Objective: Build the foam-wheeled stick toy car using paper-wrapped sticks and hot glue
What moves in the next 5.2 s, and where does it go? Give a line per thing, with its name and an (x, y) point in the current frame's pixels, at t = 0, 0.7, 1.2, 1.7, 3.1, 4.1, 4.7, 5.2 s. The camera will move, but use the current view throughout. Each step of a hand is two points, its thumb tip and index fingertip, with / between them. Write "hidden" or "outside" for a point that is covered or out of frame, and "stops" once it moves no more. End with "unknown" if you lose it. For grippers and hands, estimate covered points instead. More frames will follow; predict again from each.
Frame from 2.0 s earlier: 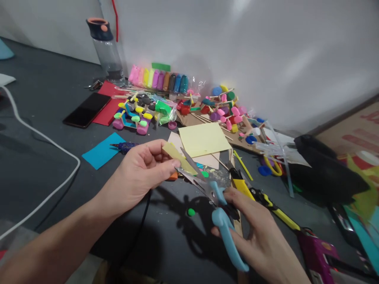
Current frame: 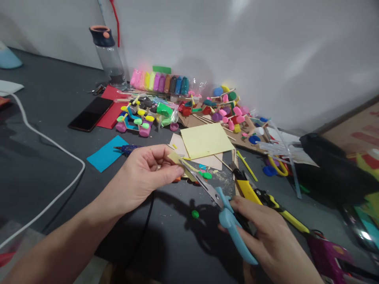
light blue scissors: (219, 202) (216, 201) (215, 201) (215, 201) (210, 202) (229, 183) stops
pale yellow paper strip: (181, 164) (183, 168) (184, 170) (185, 169) (184, 161) (214, 205) (213, 204) (210, 201)
left hand: (187, 170)/(185, 168) (190, 175)/(185, 175) (191, 175)/(196, 174) (192, 176)/(194, 174) (183, 159)/(176, 167) (212, 202)/(207, 209) (211, 200)/(208, 208) (207, 193)/(215, 186)
right hand: (219, 218)/(223, 220) (221, 214)/(226, 223) (215, 214)/(224, 222) (219, 212)/(223, 222) (227, 212)/(230, 222) (212, 204)/(214, 208) (211, 204)/(211, 206) (219, 201)/(220, 206)

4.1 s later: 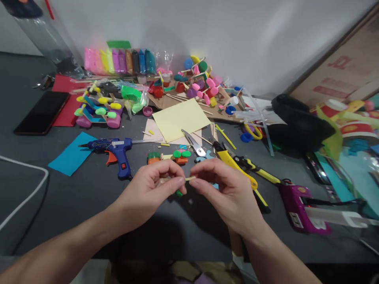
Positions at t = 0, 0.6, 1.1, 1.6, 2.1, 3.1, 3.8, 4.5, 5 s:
pale yellow paper strip: (189, 179) (188, 178) (185, 176) (177, 180) (182, 177) (191, 171) (193, 183) (189, 187) (188, 183)
short wooden stick: hidden hidden (170, 185) (169, 175) (170, 175) (186, 176) (186, 178) (187, 184) (186, 182)
left hand: (187, 176)/(184, 184) (187, 175)/(185, 183) (180, 168)/(189, 160) (183, 178)/(191, 159) (184, 181)/(192, 158) (191, 180)/(195, 173) (187, 179)/(188, 181) (190, 183)/(187, 190) (191, 179)/(185, 188)
right hand: (187, 178)/(188, 181) (186, 178)/(186, 181) (193, 173)/(193, 178) (184, 179)/(182, 183) (178, 182)/(173, 183) (186, 176)/(186, 186) (188, 187)/(193, 205) (189, 193)/(204, 207) (188, 185)/(194, 202)

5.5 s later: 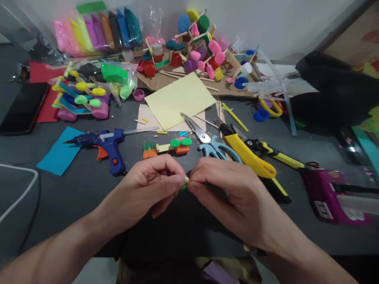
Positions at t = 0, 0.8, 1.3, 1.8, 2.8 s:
pale yellow paper strip: (187, 180) (185, 171) (185, 162) (186, 159) (166, 148)
short wooden stick: (185, 178) (183, 177) (184, 180) (178, 182) (178, 172)
yellow utility knife: (248, 155) (248, 155) (248, 155) (248, 155) (239, 146)
left hand: (188, 174)/(182, 186) (175, 178)/(181, 187) (173, 179)/(183, 185) (181, 183)/(186, 183) (184, 160)/(174, 171)
right hand: (189, 180)/(196, 199) (186, 182)/(184, 194) (179, 181)/(183, 187) (186, 176)/(190, 189) (237, 135)/(236, 132)

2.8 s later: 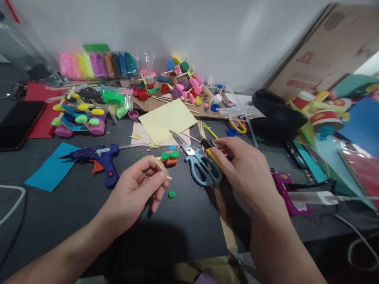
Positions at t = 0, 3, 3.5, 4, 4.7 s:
pale yellow paper strip: (159, 159) (149, 162) (149, 169) (147, 165) (158, 179)
short wooden stick: (168, 177) (158, 168) (161, 168) (164, 167) hidden
black and yellow snips: hidden (210, 144) (216, 149) (211, 152) (181, 170)
yellow utility knife: (214, 156) (223, 158) stops
left hand: (173, 168)/(165, 177) (167, 165)/(165, 164) (167, 161)/(162, 170) (170, 164)/(164, 166) (174, 178)/(176, 181)
right hand: (212, 148)/(212, 146) (208, 157)/(182, 165) (212, 157)/(198, 170) (242, 184)/(190, 165) (192, 175)/(196, 168)

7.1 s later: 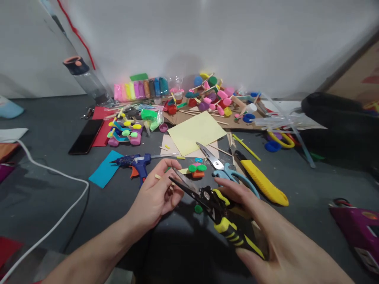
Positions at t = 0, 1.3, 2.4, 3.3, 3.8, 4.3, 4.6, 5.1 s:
pale yellow paper strip: (158, 177) (159, 170) (162, 171) (171, 181) (173, 180) (172, 180) (172, 181) (175, 181)
short wooden stick: hidden (177, 165) hidden hidden hidden (192, 187) stops
black and yellow snips: (212, 204) (218, 191) (209, 198) (217, 204) (217, 207) (223, 203) (219, 208) (219, 208)
left hand: (182, 165)/(179, 169) (185, 161)/(179, 163) (185, 171)/(176, 176) (199, 183)/(191, 189) (198, 184)/(192, 193) (193, 179)/(188, 191) (192, 179)/(185, 188) (194, 178)/(187, 193)
right hand: (237, 243)/(219, 182) (231, 224)/(222, 174) (224, 228)/(211, 183) (223, 220)/(214, 177) (225, 225)/(209, 188) (224, 215)/(212, 187) (222, 223)/(209, 194) (224, 216)/(213, 199)

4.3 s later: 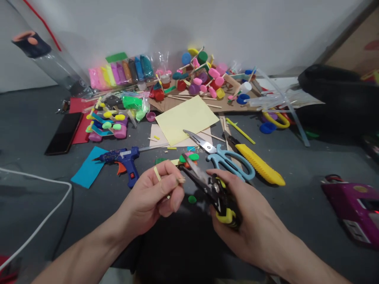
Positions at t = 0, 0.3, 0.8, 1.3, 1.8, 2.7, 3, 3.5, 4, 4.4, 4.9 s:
black and yellow snips: (217, 193) (213, 198) (213, 198) (218, 196) (212, 201) (216, 200) (218, 196) (217, 200) (216, 201) (220, 199) (219, 195)
left hand: (180, 172)/(177, 185) (180, 172)/(173, 182) (183, 170)/(176, 187) (179, 167)/(173, 184) (180, 172)/(174, 188) (179, 179)/(176, 183) (177, 176)/(173, 183) (178, 176)/(176, 184) (176, 179)/(172, 185) (175, 177)/(173, 185) (176, 173)/(174, 181)
right hand: (218, 205)/(204, 178) (216, 212)/(202, 185) (218, 206)/(206, 189) (218, 207)/(206, 186) (218, 206)/(206, 191) (219, 207)/(208, 193) (219, 202)/(210, 190) (220, 206)/(208, 193) (216, 208)/(206, 192) (216, 203)/(207, 191) (216, 197)/(209, 189)

